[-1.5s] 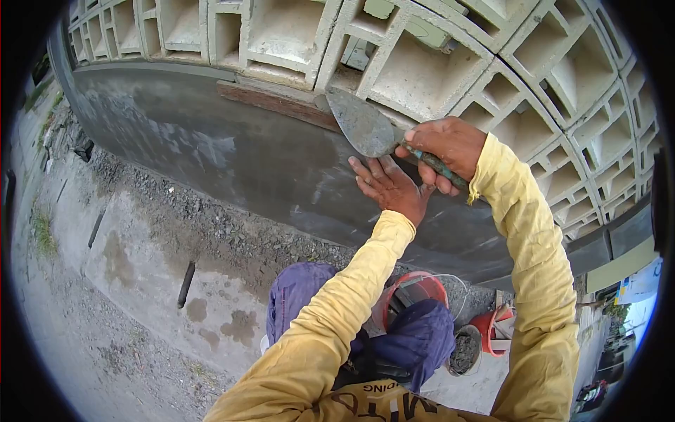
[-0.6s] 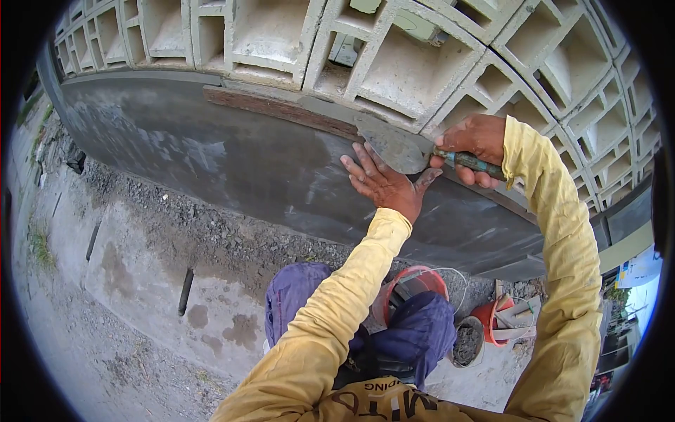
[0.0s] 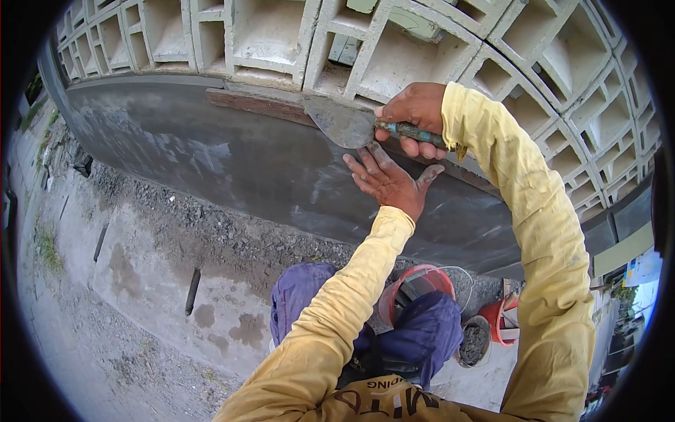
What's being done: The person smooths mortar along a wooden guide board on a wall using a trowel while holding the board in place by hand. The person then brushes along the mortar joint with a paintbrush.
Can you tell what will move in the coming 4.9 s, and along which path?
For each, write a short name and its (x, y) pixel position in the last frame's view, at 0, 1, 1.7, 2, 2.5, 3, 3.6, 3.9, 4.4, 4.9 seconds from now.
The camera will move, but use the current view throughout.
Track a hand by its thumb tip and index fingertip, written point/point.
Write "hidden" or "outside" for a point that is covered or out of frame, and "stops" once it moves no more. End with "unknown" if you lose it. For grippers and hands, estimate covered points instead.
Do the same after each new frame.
pointed steel trowel with blue handle: (356, 128) (368, 138) (490, 192) (531, 219) (496, 342) (480, 331) (476, 340) (504, 296) (361, 150) (290, 111)
left hand: (437, 170)/(369, 146) (426, 173)/(372, 147) (439, 170)/(374, 143) (435, 168)/(373, 146) (405, 154)/(367, 141) (364, 139)/(323, 123) (374, 144)/(346, 127) (438, 169)/(377, 145) (403, 174)/(365, 154) (414, 190)/(397, 167)
right hand: (374, 114)/(383, 137) (396, 128)/(401, 154) (513, 189)/(510, 205) (550, 220)/(546, 234) (498, 353)/(504, 348) (479, 338)/(478, 336) (469, 356)/(475, 352) (496, 316)/(502, 310) (366, 200)/(361, 198) (298, 137)/(304, 150)

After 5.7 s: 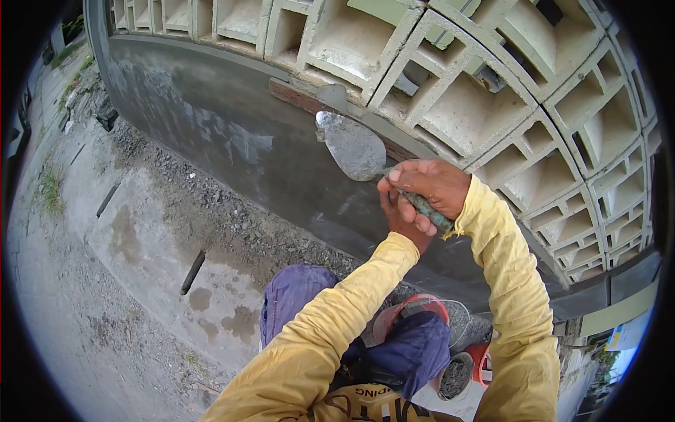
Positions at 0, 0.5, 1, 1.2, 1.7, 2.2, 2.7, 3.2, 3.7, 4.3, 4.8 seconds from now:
pointed steel trowel with blue handle: (365, 157) (377, 130) (365, 127) (368, 126) (389, 163) (355, 122) (373, 142) (393, 165) (362, 129) (385, 187) (278, 198)
left hand: (430, 202)/(415, 180) (443, 207)/(418, 172) stops
right hand: (395, 173)/(389, 190) (413, 121)/(395, 149) (397, 113)/(386, 144) (396, 106)/(392, 139) (424, 139)/(421, 170) (384, 104)/(377, 136) (414, 124)/(404, 157) (423, 150)/(423, 180) (379, 116)/(384, 145) (427, 201)/(422, 219) (320, 205)/(305, 195)

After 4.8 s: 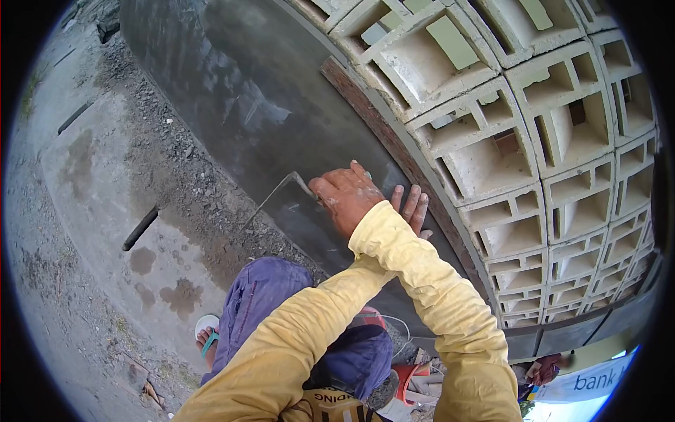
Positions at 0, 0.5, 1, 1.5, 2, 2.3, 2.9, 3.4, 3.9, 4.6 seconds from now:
pointed steel trowel with blue handle: (288, 179) (306, 182) (315, 186) (318, 190) (323, 192) (325, 194) (322, 217) (435, 333) (398, 396) (379, 384)
left hand: (427, 236)/(422, 198) (414, 211)/(416, 188) (405, 211)/(412, 192) (378, 200)/(398, 186) (408, 210)/(411, 187) (401, 210)/(415, 186) (436, 237)/(428, 197) (448, 241)/(439, 208) (434, 225)/(414, 190) (404, 193)/(407, 167)
right hand: (331, 200)/(319, 186) (348, 188)/(332, 178) (352, 188)/(342, 179) (356, 191)/(347, 183) unknown

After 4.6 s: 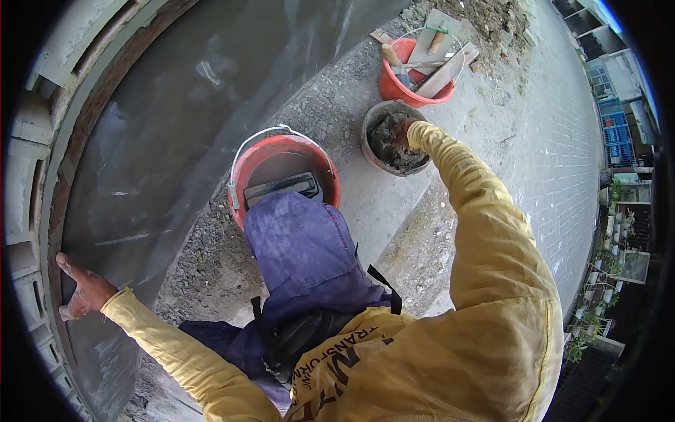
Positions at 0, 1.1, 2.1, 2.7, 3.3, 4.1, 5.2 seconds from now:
pointed steel trowel with blue handle: (390, 135) (76, 373) (82, 392) (88, 392) hidden (91, 399) hidden
left hand: (69, 263)/(57, 287) (61, 283)/(63, 330) (57, 304)/(62, 329) (65, 279)/(64, 306) (65, 267)/(61, 300) (67, 261)/(61, 300) (60, 281)/(62, 321)
right hand: (398, 145)/(401, 141) (108, 395)/(102, 379) (85, 393)/(95, 392) (84, 389)/(99, 393) unknown

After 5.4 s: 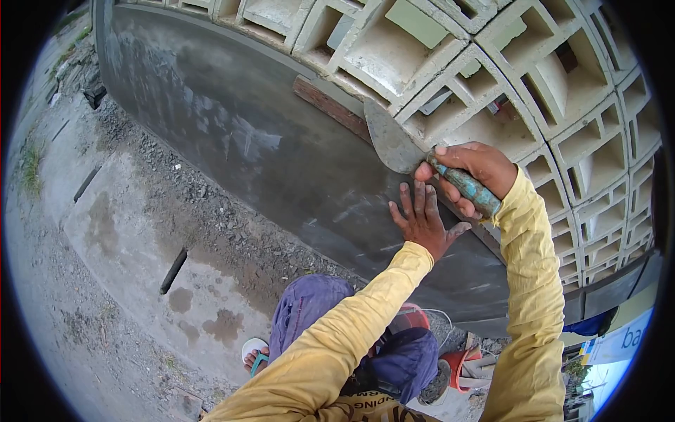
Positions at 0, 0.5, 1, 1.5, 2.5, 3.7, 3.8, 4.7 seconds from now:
pointed steel trowel with blue handle: (406, 151) (342, 111) (421, 174) (369, 123) (346, 114) (348, 186) (377, 173) (358, 193)
right hand: (439, 148)/(425, 177) (367, 101)/(363, 130) (450, 167)/(435, 197) (396, 119)/(388, 146) (371, 109)/(368, 138) (345, 223)/(347, 224) (358, 213)/(364, 201) (353, 233)/(369, 212)

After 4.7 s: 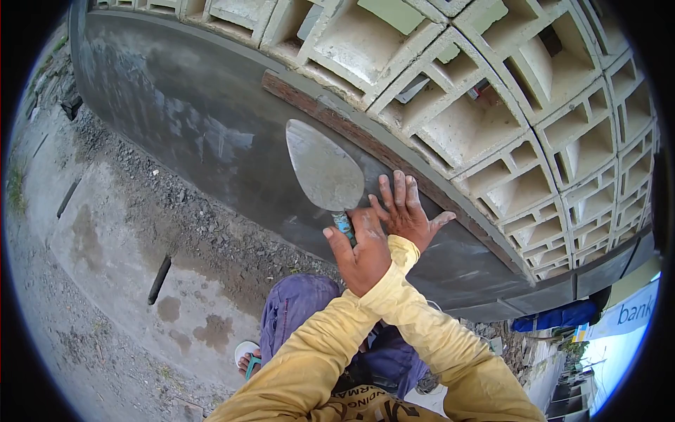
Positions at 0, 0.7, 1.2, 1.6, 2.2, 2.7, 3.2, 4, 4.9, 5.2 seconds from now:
pointed steel trowel with blue handle: (334, 189) (353, 146) (348, 117) (316, 115) (370, 144) (314, 105) (317, 126) (380, 155) (334, 111) (350, 121)
left hand: (454, 217)/(410, 178) (454, 217)/(411, 178) (447, 209)/(412, 175) (436, 216)/(413, 187) (448, 215)/(411, 180) (447, 215)/(411, 180) (448, 216)/(412, 182) (443, 216)/(412, 183) (435, 213)/(412, 182) (443, 214)/(413, 181)
right hand: (332, 232)/(347, 209) (353, 195)/(369, 174) (350, 156)/(336, 158) (350, 115)/(327, 142) (408, 133)/(381, 163) (352, 92)/(330, 124) (369, 109)/(344, 146) (426, 150)/(404, 179) (368, 102)/(353, 132) (387, 116)/(372, 145)

